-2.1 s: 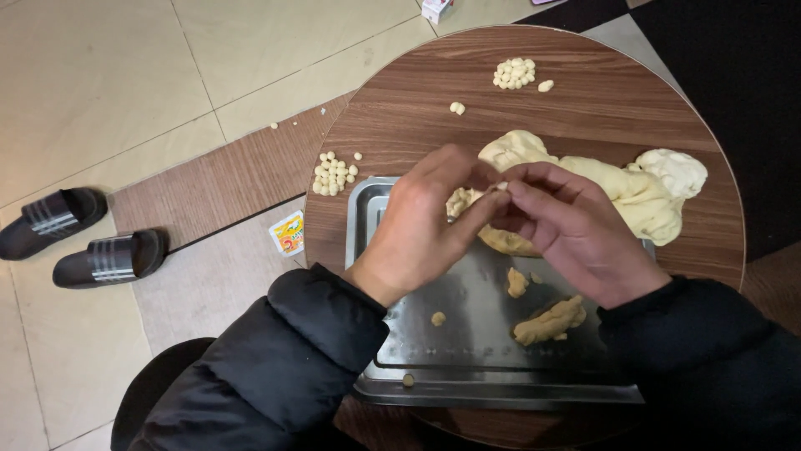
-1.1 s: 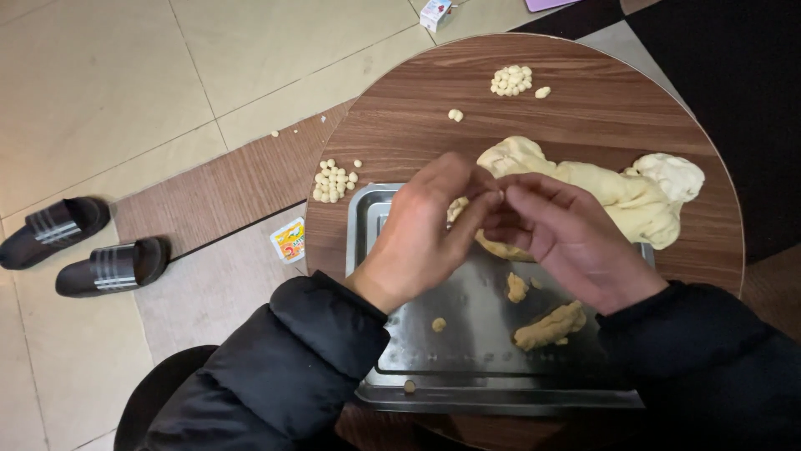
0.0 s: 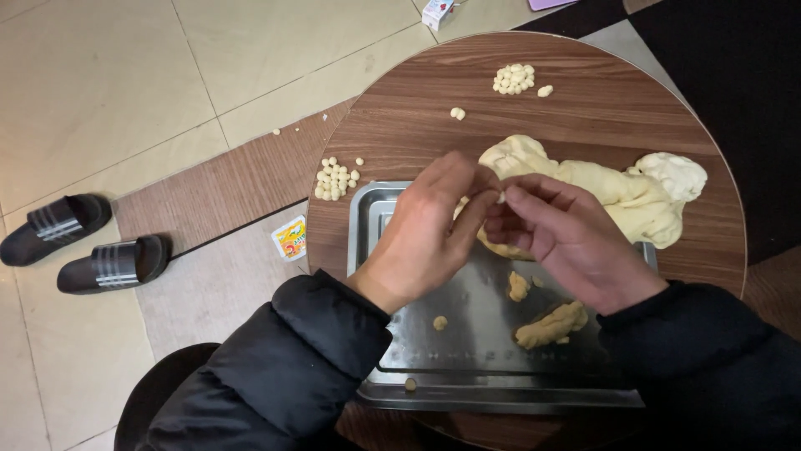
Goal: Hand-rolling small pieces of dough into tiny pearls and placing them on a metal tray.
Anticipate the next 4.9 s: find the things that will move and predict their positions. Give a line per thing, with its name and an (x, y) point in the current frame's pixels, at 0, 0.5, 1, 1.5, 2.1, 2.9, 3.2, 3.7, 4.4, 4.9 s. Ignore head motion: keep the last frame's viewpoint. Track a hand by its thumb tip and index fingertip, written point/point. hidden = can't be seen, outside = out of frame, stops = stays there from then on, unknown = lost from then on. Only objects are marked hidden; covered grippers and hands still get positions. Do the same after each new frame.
left hand: (489, 193)/(492, 193) (486, 192)/(492, 188) (484, 186)/(497, 184) (489, 205)/(507, 173) (390, 282)/(390, 270) (415, 246)/(406, 248) (408, 260)/(418, 246) (410, 257)/(422, 249) (404, 259)/(411, 260) (411, 255)/(413, 254)
right hand: (511, 197)/(490, 192) (511, 197)/(492, 187) (512, 194)/(493, 184) (503, 191)/(480, 179) (469, 255)/(450, 238) (542, 212)/(526, 205) (544, 217)/(529, 211) (536, 217)/(520, 209) stops

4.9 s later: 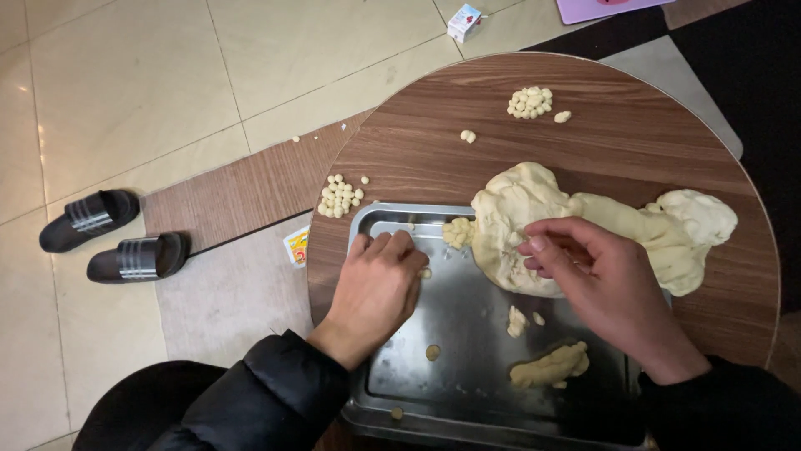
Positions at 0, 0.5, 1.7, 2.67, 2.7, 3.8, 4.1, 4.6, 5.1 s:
small dough pearl: hidden hidden (554, 219) (479, 245) (481, 239) (493, 231) stops
left hand: (413, 273)/(415, 272) (433, 258)/(433, 263) (475, 248)/(494, 237) (467, 243)/(479, 241) (466, 238)/(478, 237) (483, 231)/(487, 225) (480, 232)/(494, 221) (484, 237)/(487, 226) (482, 232)/(489, 225)
right hand: (534, 245)/(524, 234) (538, 239)/(536, 221) (563, 227)/(547, 222) (498, 246)/(478, 235) (499, 245)/(478, 232) (505, 236)/(493, 228) (509, 230)/(495, 221) stops

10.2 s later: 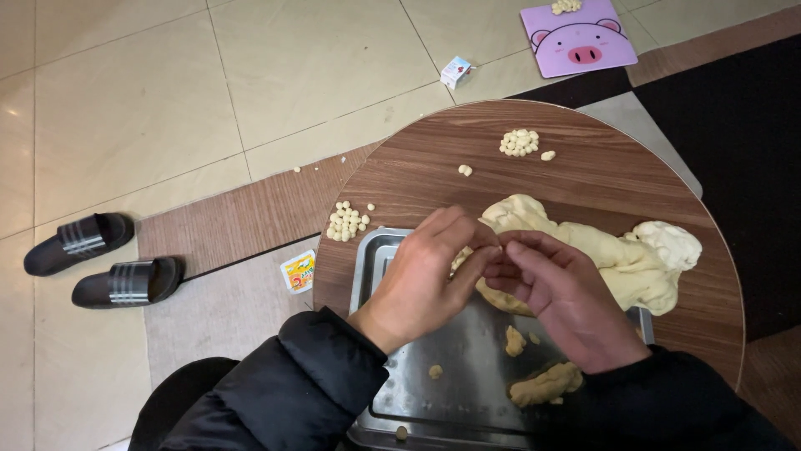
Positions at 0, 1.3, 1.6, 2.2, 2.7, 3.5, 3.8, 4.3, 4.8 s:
small dough pearl: (503, 248) (501, 249) (502, 250) (518, 246) (521, 242) hidden hidden hidden hidden
left hand: (490, 249)/(492, 246) (492, 250)/(488, 248) (492, 248)/(497, 238) (511, 249)/(515, 238) (520, 244)/(520, 239) (443, 280)/(441, 271) (403, 299)/(399, 290) (407, 300)/(406, 295) (408, 301)/(412, 295)
right hand: (511, 249)/(495, 242) (508, 254)/(491, 242) (511, 253)/(496, 242) (527, 247)/(514, 237) (529, 241)/(510, 230) (485, 275)/(471, 262) (474, 270)/(465, 265) stops

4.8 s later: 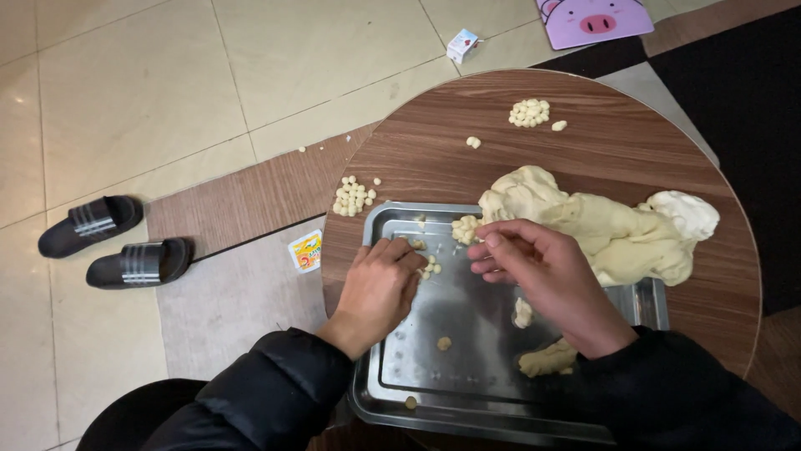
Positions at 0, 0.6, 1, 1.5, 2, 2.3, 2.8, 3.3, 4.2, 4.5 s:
small dough pearl: hidden hidden hidden hidden hidden hidden hidden (567, 203) (527, 244) (567, 206)
left hand: (417, 277)/(421, 271) (426, 239)/(431, 240) (459, 217)/(460, 216) (486, 247)/(509, 232) (482, 243)/(506, 234) (484, 246)/(502, 237) (485, 248)/(502, 236) (502, 248)/(519, 231) (493, 218)/(491, 217) (500, 229)/(507, 225)
right hand: (488, 240)/(475, 235) (530, 211)/(518, 203) (544, 235)/(543, 224) (528, 257)/(536, 250) (530, 255)/(526, 240) (535, 252)/(530, 247) (538, 257)/(543, 253) (573, 207)/(556, 195) (536, 245)/(520, 245) (575, 207)/(563, 197)

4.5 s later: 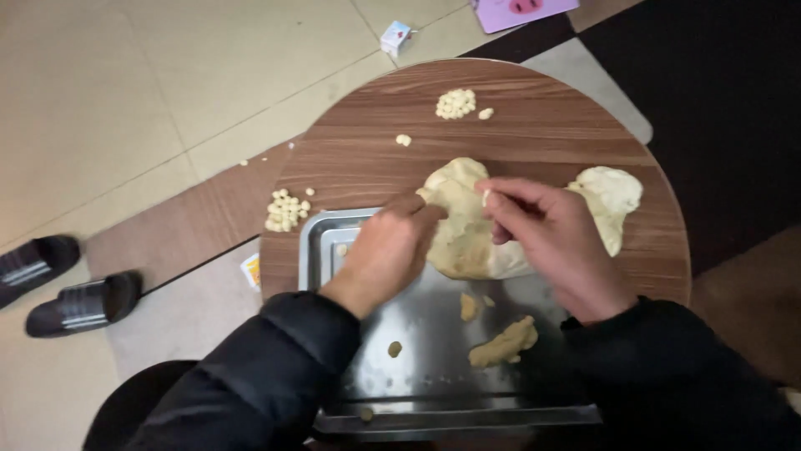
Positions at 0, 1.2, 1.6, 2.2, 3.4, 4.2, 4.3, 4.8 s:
small dough pearl: (486, 197) (424, 229) (433, 229) (433, 222) (437, 220) stops
left hand: (434, 225)/(441, 220) (420, 235)/(427, 227) (424, 226)/(434, 221) (421, 224)/(428, 221) (433, 229)/(428, 210) (432, 229)/(428, 220) (433, 225)/(429, 213) (427, 227)/(427, 222)
right hand: (491, 198)/(482, 188) (428, 237)/(423, 228) (435, 234)/(430, 226) (444, 225)/(436, 215) (444, 220)/(440, 207) (445, 219)/(438, 207) (443, 219)/(437, 204) (445, 218)/(437, 213)

